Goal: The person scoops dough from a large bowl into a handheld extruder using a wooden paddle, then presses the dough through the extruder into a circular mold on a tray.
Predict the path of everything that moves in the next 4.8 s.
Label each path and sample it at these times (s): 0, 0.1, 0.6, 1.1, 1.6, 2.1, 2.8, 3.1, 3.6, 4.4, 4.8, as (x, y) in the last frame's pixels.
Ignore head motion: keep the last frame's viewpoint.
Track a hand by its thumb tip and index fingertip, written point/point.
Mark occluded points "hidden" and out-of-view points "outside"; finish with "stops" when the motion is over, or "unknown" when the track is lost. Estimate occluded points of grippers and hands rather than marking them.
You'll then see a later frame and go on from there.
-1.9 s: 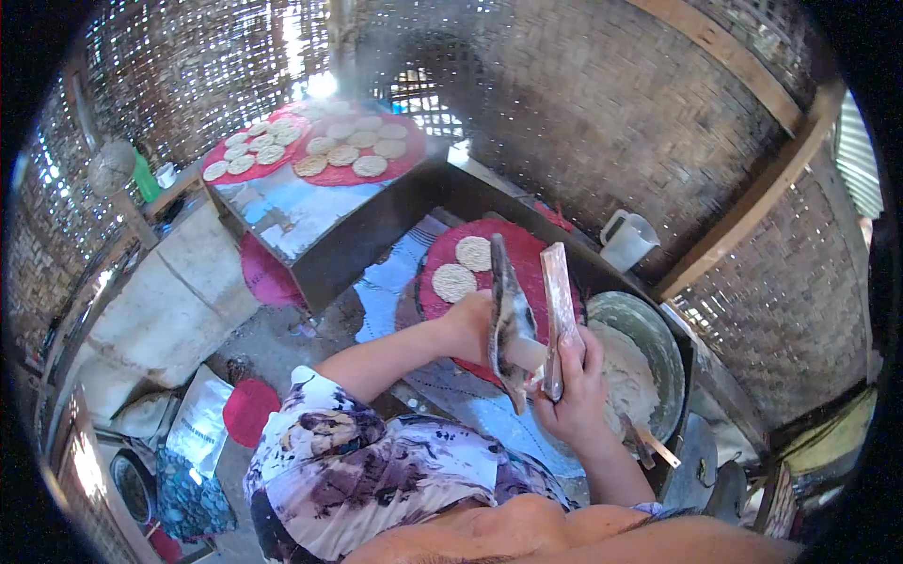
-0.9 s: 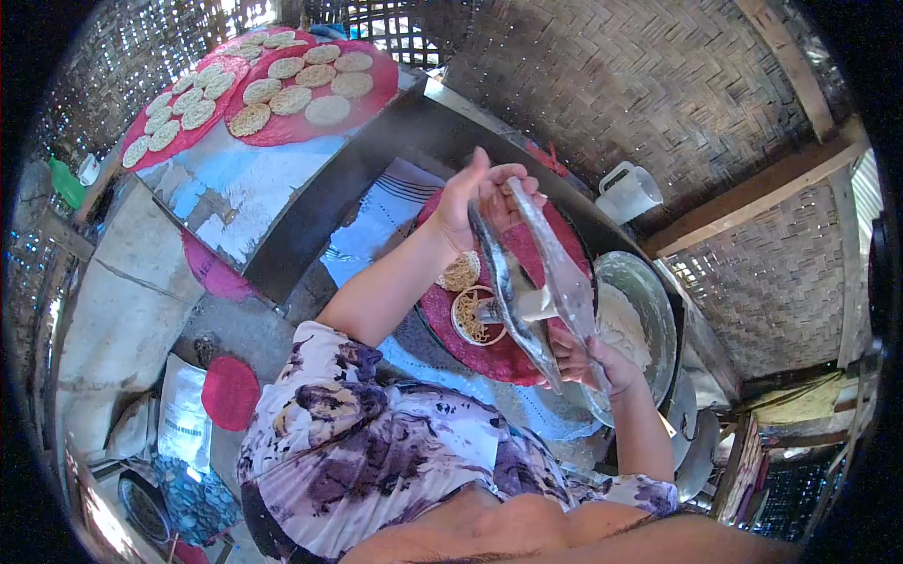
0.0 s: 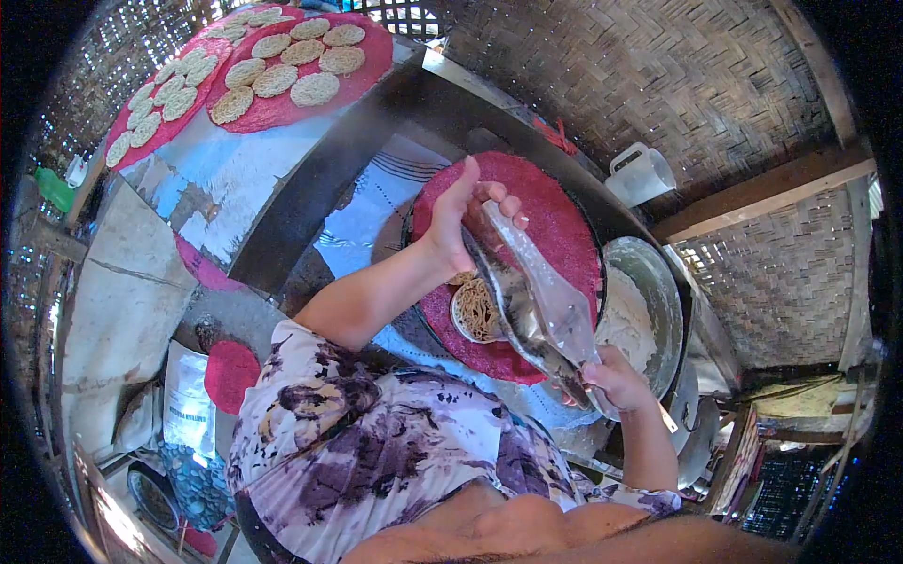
extruder barrel with winged handles: (511, 307) (501, 315) (507, 310) (443, 243) (344, 233) (366, 227) (518, 207) (548, 244) (535, 248) stops
extruder plunger with wooden handle: (556, 303) (543, 306) (549, 308) (419, 215) (294, 219) (316, 206) (572, 214) (592, 245) (561, 232) stops
white ring mold: (478, 312) (478, 312) (478, 312) (478, 312) (485, 310) (516, 255) stops
left hand: (463, 156)/(490, 197) (448, 155)/(480, 196) (460, 151)/(504, 185) (454, 244)/(446, 192) (382, 217)/(372, 184) (398, 216)/(390, 185) (531, 239)/(544, 167) (516, 69)/(582, 99) (491, 93)/(534, 109) (496, 110)/(532, 129) (499, 99)/(532, 124)
right hand: (585, 370)/(561, 371) (570, 371)/(546, 370) (576, 377)/(553, 370) (533, 295)/(533, 275) (517, 305)/(523, 306) (545, 258)/(551, 263) (594, 280)/(526, 280) (618, 277)/(561, 288) (590, 264)/(560, 297) (583, 281)/(571, 312) (579, 276)/(571, 300)

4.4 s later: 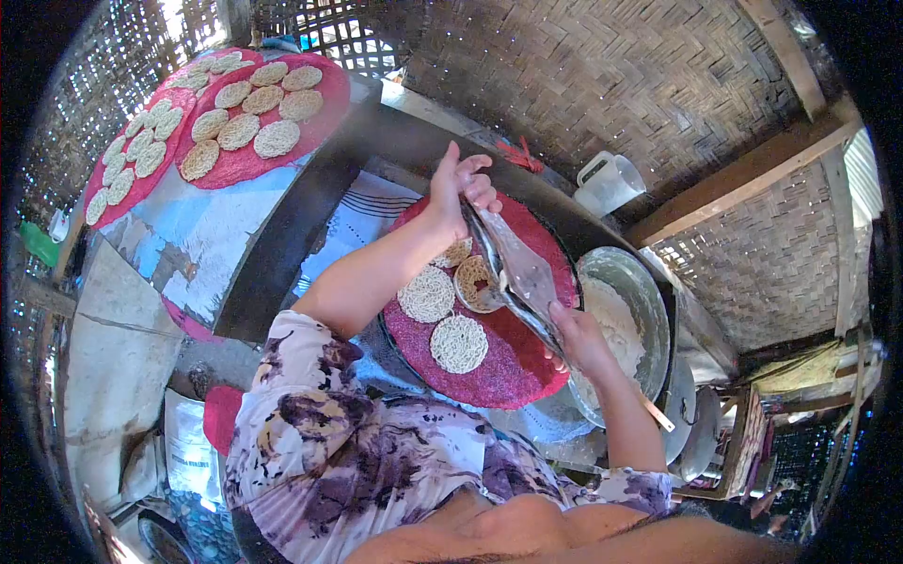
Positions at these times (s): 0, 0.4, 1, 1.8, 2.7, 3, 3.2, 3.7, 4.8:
extruder barrel with winged handles: (502, 289) (505, 283) (475, 240) (332, 283) (345, 286) (608, 305) (646, 330) (617, 383) (576, 407)
extruder plunger with wooden handle: (525, 268) (525, 265) (504, 229) (354, 247) (375, 253) (665, 314) (666, 402) (734, 439) (615, 417)
white ring mold: (480, 283) (480, 283) (480, 283) (493, 279) (518, 356) stops
left hand: (452, 144)/(488, 160) (454, 133)/(488, 156) (505, 255)/(507, 219) (374, 252)/(366, 232) (399, 261)/(398, 235) (575, 326)/(579, 303) (599, 347)/(607, 334) (626, 404)/(638, 371) (586, 408)/(587, 384)
right hand: (554, 305)/(546, 336) (550, 300)/(546, 324) (541, 271)/(525, 271) (517, 289)/(523, 293) (558, 355)/(566, 354) (645, 314)/(702, 260) (665, 394)/(698, 386) (760, 459)/(773, 465) (629, 405)/(630, 404)

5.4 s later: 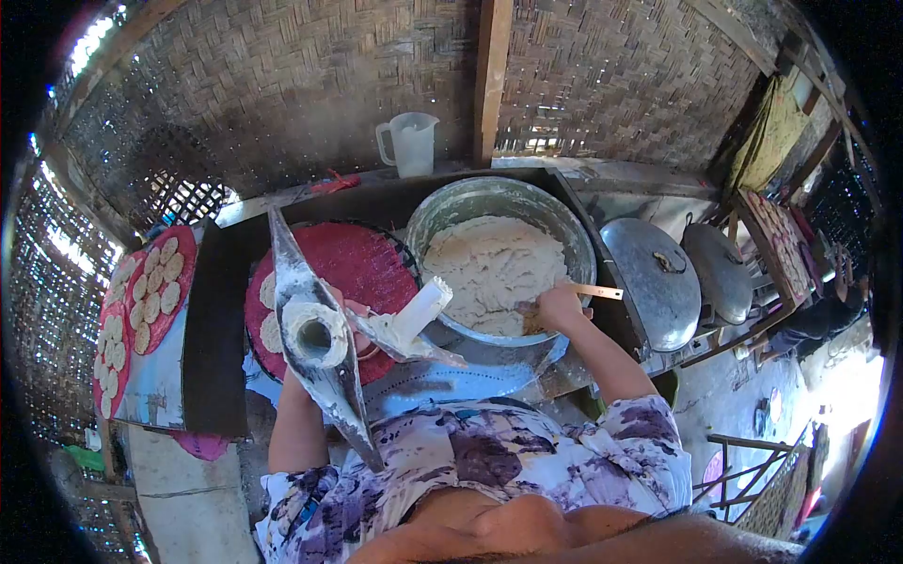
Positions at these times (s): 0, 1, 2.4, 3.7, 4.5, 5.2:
extruder barrel with winged handles: (315, 336) (455, 289) (409, 260) (428, 269) (429, 261) (442, 230)
extruder plunger with wooden handle: (399, 336) (423, 354) (421, 335) (418, 348) (415, 342) (457, 298)
wooden dough paddle: (533, 309) (540, 249) (525, 238) (524, 268) (511, 259) (513, 221)
left hand: (348, 332)/(335, 310) (466, 303)/(458, 270) (429, 251)/(438, 241) (440, 285)/(438, 269) (440, 276)/(437, 258) (438, 219)/(450, 208)
right hand: (541, 315)/(549, 310) (562, 262)/(542, 231) (571, 249)/(564, 227) (519, 281)/(504, 271) (519, 271)/(507, 261) (543, 252)/(551, 236)

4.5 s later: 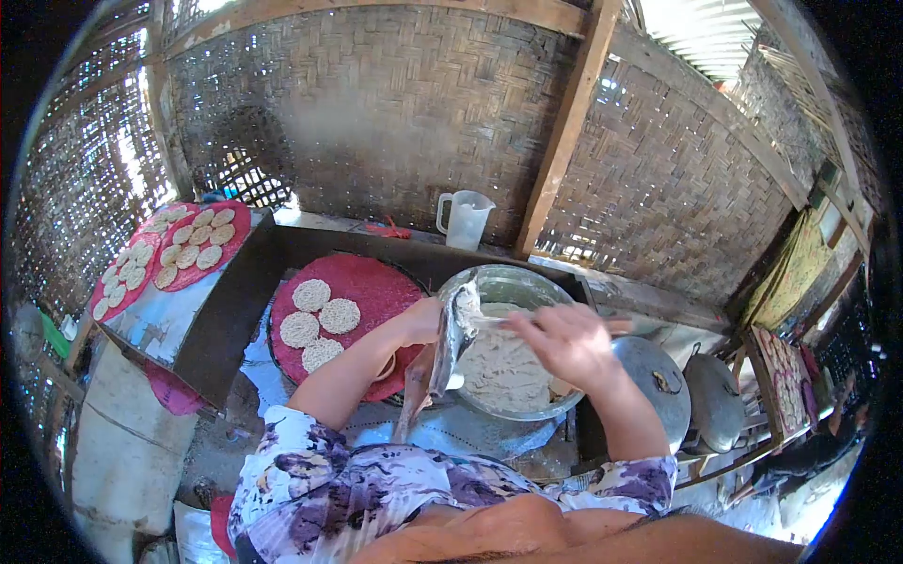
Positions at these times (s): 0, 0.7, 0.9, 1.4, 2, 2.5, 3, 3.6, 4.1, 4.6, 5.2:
extruder barrel with winged handles: (457, 317) (476, 295) (464, 293) (456, 288) (402, 267) (399, 320) (398, 335) (395, 333) (308, 360) hidden hidden
extruder plunger with wooden handle: (422, 381) (470, 355) (462, 360) (455, 361) (448, 347) (506, 348) (482, 334) (413, 312) (325, 334) hidden hidden
wooden dough paddle: (529, 323) (537, 301) (516, 326) (508, 345) (553, 346) hidden hidden hidden hidden hidden hidden
round tray with red mesh mat: (348, 324) (348, 324) (348, 324) (348, 324) (348, 324) (348, 324) (348, 324) (348, 324) (348, 324) (354, 336) (364, 339)
left hand: (463, 331)/(464, 317) (476, 284)/(488, 278) (477, 294)/(481, 281) (467, 298)/(476, 295) (432, 297)/(437, 276) (422, 342)/(441, 293) (413, 360)/(420, 328) (406, 361)/(402, 334) (336, 355)/(326, 328) unknown
right hand: (533, 335)/(525, 323) (554, 332)/(565, 321) (533, 347)/(542, 341) (532, 358)/(539, 349) (556, 357)/(570, 348) (553, 341)/(482, 328) (504, 338)/(471, 319) (417, 381)/(418, 315) (408, 297)/(426, 252) (443, 328)/(442, 335) (421, 383)/(413, 380)

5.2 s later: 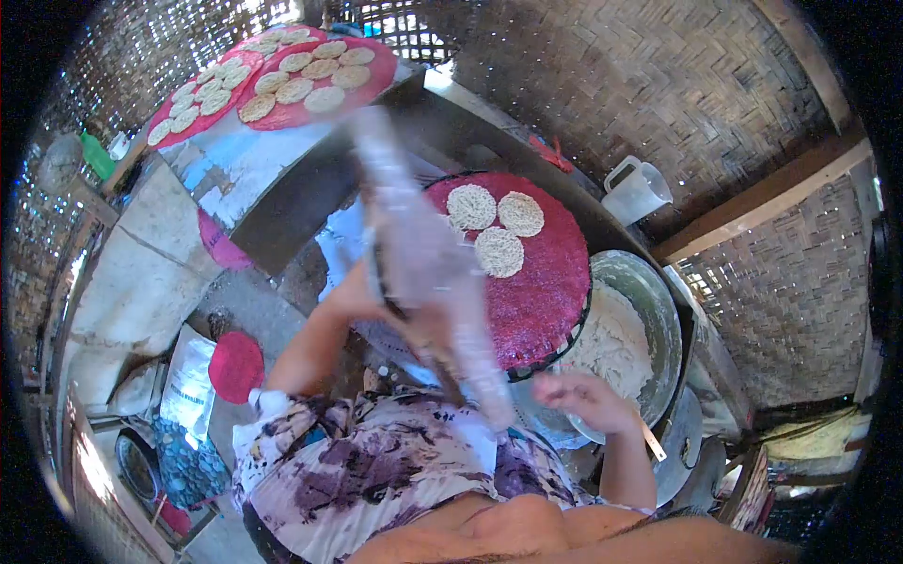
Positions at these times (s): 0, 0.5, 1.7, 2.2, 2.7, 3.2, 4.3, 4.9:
extruder barrel with winged handles: hidden (446, 320) (463, 268) (442, 282) (489, 245) (364, 256) (375, 259) (497, 251)
extruder plunger with wooden handle: hidden (548, 303) (504, 251) (479, 270) (528, 230) (328, 243) (334, 240) (544, 248)
white ring mold: (498, 326) (498, 326) (498, 326) (498, 326) (498, 326) (444, 297) (499, 306) (496, 307)
right hand: (559, 406)/(537, 377) (582, 355)/(499, 367) (542, 297)/(528, 297) (507, 320)/(501, 303) (547, 303)/(521, 285) (478, 283)/(488, 286) (531, 304)/(537, 307) (561, 328)/(511, 330)

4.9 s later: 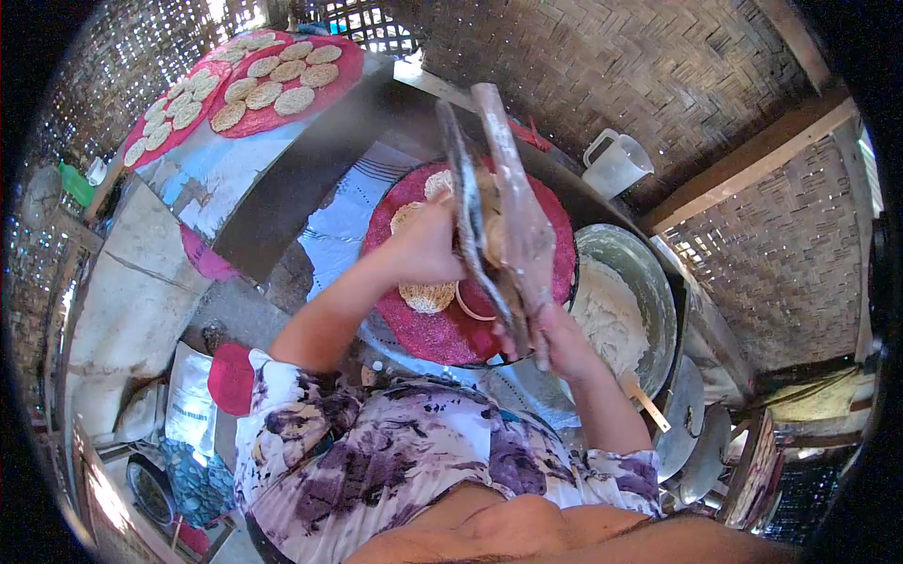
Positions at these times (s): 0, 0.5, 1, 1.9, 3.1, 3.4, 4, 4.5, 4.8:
extruder barrel with winged handles: (476, 233) (516, 285) (492, 271) (487, 278) (404, 214) (337, 240) (350, 246) (341, 248) (346, 242)
extruder plunger with wooden handle: (523, 226) (548, 273) (515, 253) (508, 266) (376, 205) (308, 224) (320, 231) (309, 233) (316, 229)
white ring mold: (477, 296) (477, 296) (477, 296) (477, 296) (477, 296) (477, 296) (481, 288) (531, 272) (537, 293)
left hand: (481, 230)/(490, 196) (453, 139)/(506, 147) (421, 125)/(469, 135) (416, 140)/(461, 157) (413, 194)/(405, 195) (354, 212)/(348, 216) (356, 212)/(351, 219) (349, 219)/(350, 226) (364, 233)/(354, 222)
right hand: (548, 305)/(499, 312) (584, 292)/(549, 324) (550, 280)/(533, 316) (539, 300)/(536, 326) (511, 300)/(535, 258) (492, 334)/(517, 281) (515, 280)/(520, 279) (564, 271)/(567, 271) (568, 291)/(570, 291)

